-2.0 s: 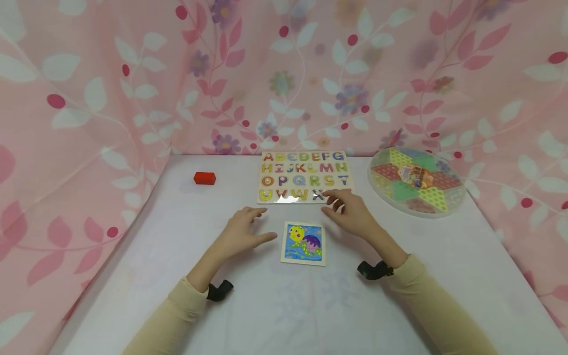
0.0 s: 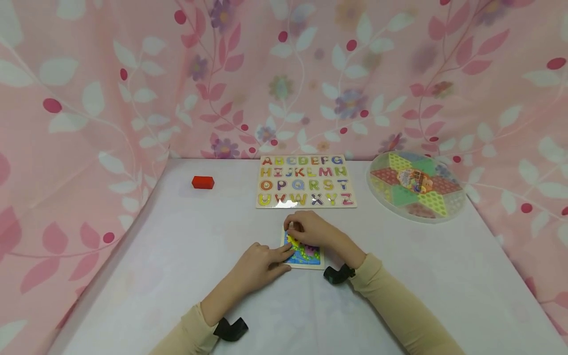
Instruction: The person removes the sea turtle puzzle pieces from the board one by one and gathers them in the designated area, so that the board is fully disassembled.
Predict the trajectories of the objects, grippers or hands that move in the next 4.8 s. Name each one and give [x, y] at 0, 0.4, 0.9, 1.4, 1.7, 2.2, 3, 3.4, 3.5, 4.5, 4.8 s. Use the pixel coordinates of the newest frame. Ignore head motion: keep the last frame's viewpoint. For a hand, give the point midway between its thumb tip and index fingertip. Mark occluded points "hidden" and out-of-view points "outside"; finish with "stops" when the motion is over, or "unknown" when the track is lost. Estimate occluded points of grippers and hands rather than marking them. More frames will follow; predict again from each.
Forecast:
blue corner puzzle piece with yellow turtle head: [292, 236] [291, 234] [292, 233] [292, 235] [292, 234] [292, 234] [306, 220] [339, 219] stops
right hand: [284, 233] [284, 235] [284, 236] [287, 235] [288, 233] [288, 236] [306, 220] [338, 218] [337, 219] [321, 219] [290, 236]

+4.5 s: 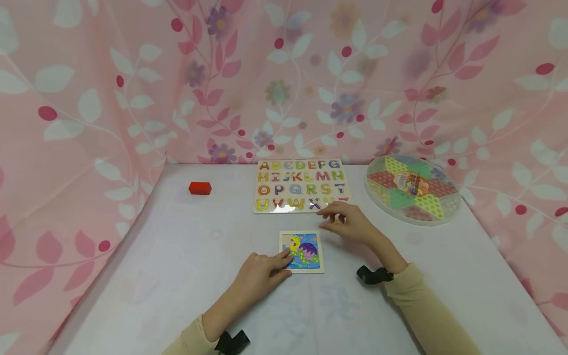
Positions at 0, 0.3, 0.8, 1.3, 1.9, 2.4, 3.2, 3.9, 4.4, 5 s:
right hand: [318, 223] [288, 241] [287, 246] [288, 246] [290, 245] [290, 244] [292, 243] [289, 244] [296, 244] [298, 245]

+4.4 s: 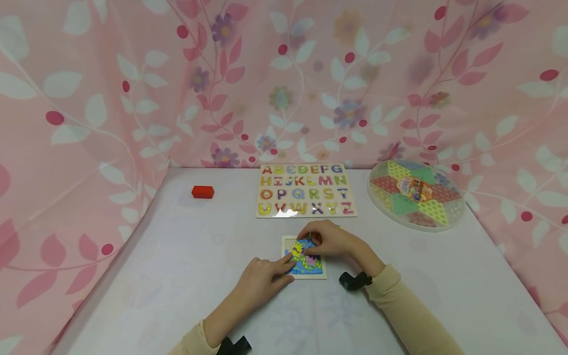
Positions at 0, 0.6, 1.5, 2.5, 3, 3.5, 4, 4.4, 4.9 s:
blue edge puzzle piece with yellow patch: [304, 246] [303, 247] [306, 242] [355, 232] stops
right hand: [298, 248] [300, 250] [302, 245] [358, 236] [356, 234] [319, 237] [306, 252] [306, 251] [309, 248]

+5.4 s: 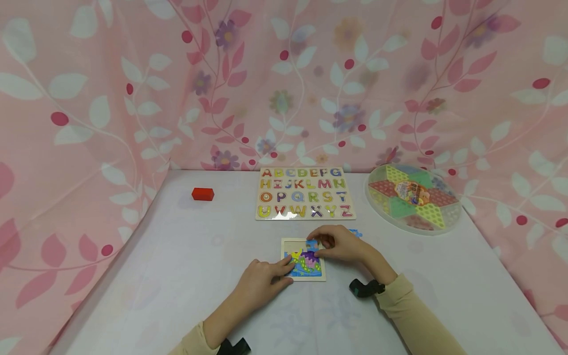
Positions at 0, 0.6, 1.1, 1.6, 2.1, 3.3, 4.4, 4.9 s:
plain blue corner puzzle piece: [312, 244] [311, 244] [324, 232] [373, 230] [370, 234] stops
right hand: [308, 249] [310, 247] [323, 234] [374, 230] [371, 233] [292, 261] [286, 262] [286, 261]

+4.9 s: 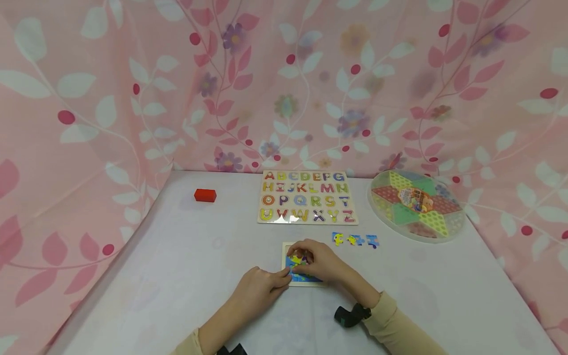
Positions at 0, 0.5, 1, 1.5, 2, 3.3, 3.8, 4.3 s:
blue edge puzzle piece with turtle neck and flipper: [295, 261] [295, 260] [294, 261] [294, 262] [294, 258] [340, 256] [340, 257] hidden
left hand: [289, 282] [289, 284] [289, 284] [289, 284] [289, 284] [286, 259] stops
right hand: [288, 265] [289, 263] [291, 262] [292, 262] [293, 256] [341, 257] [341, 259] [329, 255]

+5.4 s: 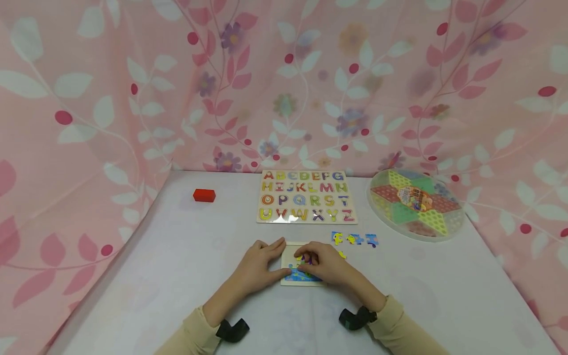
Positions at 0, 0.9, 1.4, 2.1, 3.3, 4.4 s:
puzzle piece with purple shell and yellow-green body: [303, 261] [304, 261] [303, 260] [302, 261] [298, 259] [359, 256]
right hand: [295, 264] [296, 263] [298, 261] [300, 263] [298, 260] [361, 259]

